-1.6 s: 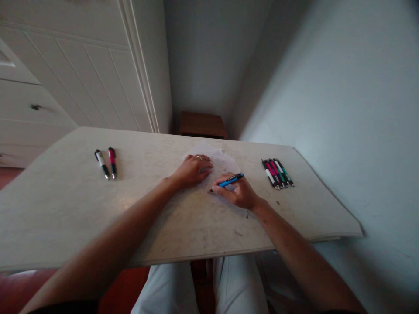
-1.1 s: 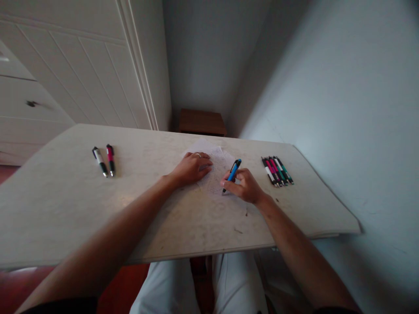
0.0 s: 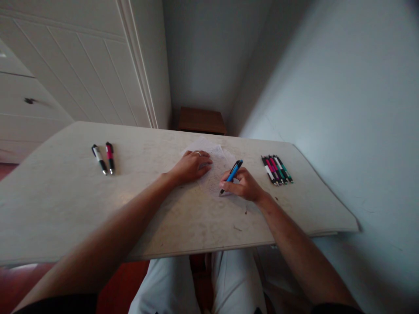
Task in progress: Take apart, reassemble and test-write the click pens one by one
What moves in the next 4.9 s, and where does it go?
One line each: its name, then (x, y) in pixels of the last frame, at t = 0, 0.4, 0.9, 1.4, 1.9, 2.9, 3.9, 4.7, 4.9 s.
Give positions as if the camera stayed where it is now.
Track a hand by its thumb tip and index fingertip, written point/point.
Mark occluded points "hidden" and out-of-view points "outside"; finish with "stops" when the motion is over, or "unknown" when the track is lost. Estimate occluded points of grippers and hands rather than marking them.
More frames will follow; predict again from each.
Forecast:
blue click pen: (231, 176) (236, 174) (241, 170) (256, 153) (240, 157) (234, 161) stops
right hand: (219, 185)/(222, 188) (226, 182)/(227, 185) (236, 178)/(237, 182) (245, 155)/(241, 159) (237, 162)/(248, 139) (230, 167)/(239, 145) (229, 167)/(239, 143) (228, 167)/(237, 144) (228, 167)/(234, 147)

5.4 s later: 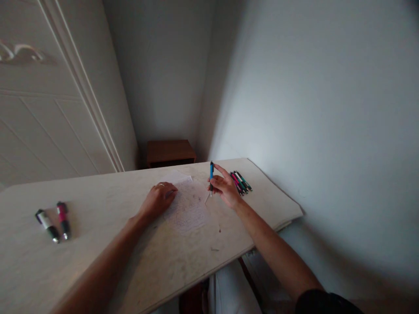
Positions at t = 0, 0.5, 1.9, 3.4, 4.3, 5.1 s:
blue click pen: (211, 177) (255, 171) (247, 181) stops
left hand: (174, 192)/(178, 193) (175, 191)/(178, 193) (175, 191)/(177, 192) (172, 192)/(176, 191) (65, 241)/(61, 228) (51, 234)/(50, 236)
right hand: (212, 181)/(214, 166) (252, 175)/(253, 172) (249, 180)/(247, 181) (261, 188)/(256, 192) (244, 221)/(240, 223) (242, 222)/(240, 221)

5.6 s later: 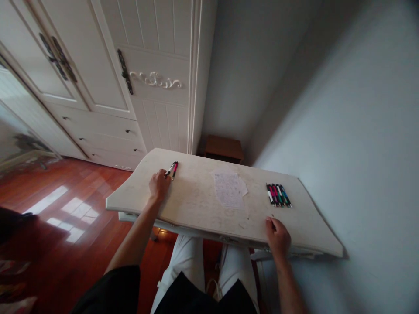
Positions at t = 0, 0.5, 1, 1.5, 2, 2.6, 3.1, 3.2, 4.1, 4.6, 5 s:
white click pen (barrel): (170, 170) (196, 165) (227, 171) (230, 175) (231, 174) (233, 172) (229, 172) stops
left hand: (167, 177)/(167, 173) (191, 176)/(186, 173) (234, 179)/(231, 176) (231, 171)/(228, 174) (231, 172)/(229, 176) (230, 169)/(229, 172) (224, 167)/(221, 174) stops
right hand: (268, 219)/(267, 221) (267, 216)/(263, 218) (240, 185)/(236, 189) (245, 174)/(240, 186) (245, 174)/(243, 184) (248, 174)/(246, 183) (242, 176)/(238, 178) (241, 177)/(238, 176) (244, 175)/(241, 174) (242, 175)/(241, 176) (244, 174)/(240, 179)

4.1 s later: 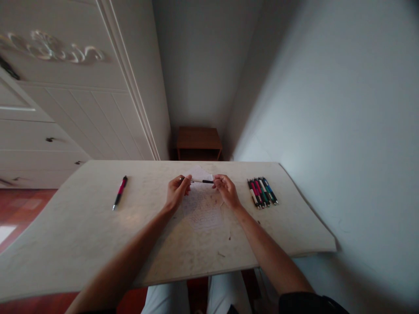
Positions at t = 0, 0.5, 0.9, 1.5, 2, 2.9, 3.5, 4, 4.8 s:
white click pen (barrel): (198, 181) (197, 180) (198, 182) (197, 181) (197, 180) (185, 180) (185, 184) (188, 185) hidden
left hand: (190, 177)/(188, 187) (189, 177)/(188, 187) (191, 177)/(189, 187) (191, 177)/(189, 187) (191, 177)/(188, 187) (190, 181)/(188, 182) (185, 186)/(187, 184) (193, 188)/(194, 184) (197, 189)/(198, 189)
right hand: (216, 181)/(214, 179) (215, 182)/(215, 182) (217, 179)/(214, 185) (214, 182)/(215, 179) (213, 183)/(215, 185) (224, 179)/(224, 179) (227, 178)/(226, 179) (227, 177)/(228, 180) (217, 185)/(215, 183)

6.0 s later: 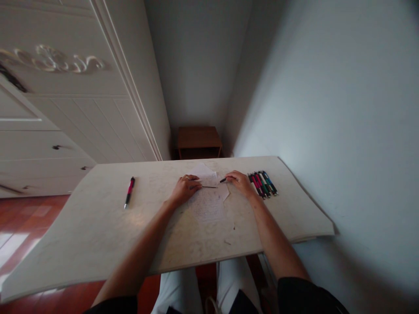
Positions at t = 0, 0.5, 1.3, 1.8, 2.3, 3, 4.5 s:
black pen grip section: (224, 180) (224, 177) (209, 184) (212, 186) (213, 187) (209, 187) (204, 202)
left hand: (200, 186)/(202, 186) (201, 186)/(202, 185) (208, 191)/(207, 182) (206, 190)/(208, 187) (207, 190)/(208, 188) (204, 187)/(206, 187) (197, 197)/(197, 204)
right hand: (227, 178)/(224, 178) (228, 175)/(230, 174) (218, 180)/(215, 181) (220, 180)/(218, 190) (218, 182)/(218, 191) (216, 184)/(216, 192) (213, 202)/(210, 203)

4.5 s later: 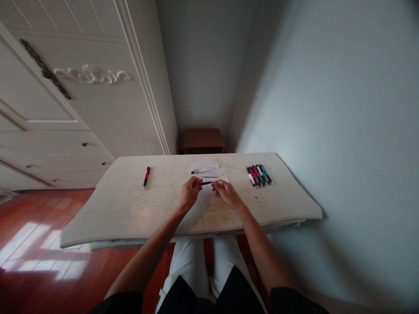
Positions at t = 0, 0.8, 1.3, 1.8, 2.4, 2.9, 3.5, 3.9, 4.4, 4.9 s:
left hand: (201, 179)/(201, 186) (202, 181)/(202, 185) (202, 183)/(202, 183) (201, 185)/(202, 182) (186, 183)/(180, 193) (189, 184)/(182, 198) (195, 205)/(191, 219) (193, 212)/(193, 219) (191, 215)/(193, 223) (193, 219)/(191, 230)
right hand: (214, 183)/(211, 186) (212, 180)/(213, 188) (220, 179)/(216, 178) (224, 182)/(217, 177) (230, 178)/(226, 178) (235, 193)/(237, 203) (230, 208)/(236, 218) (229, 210)/(235, 219) (228, 210)/(232, 219) (227, 206)/(230, 215)

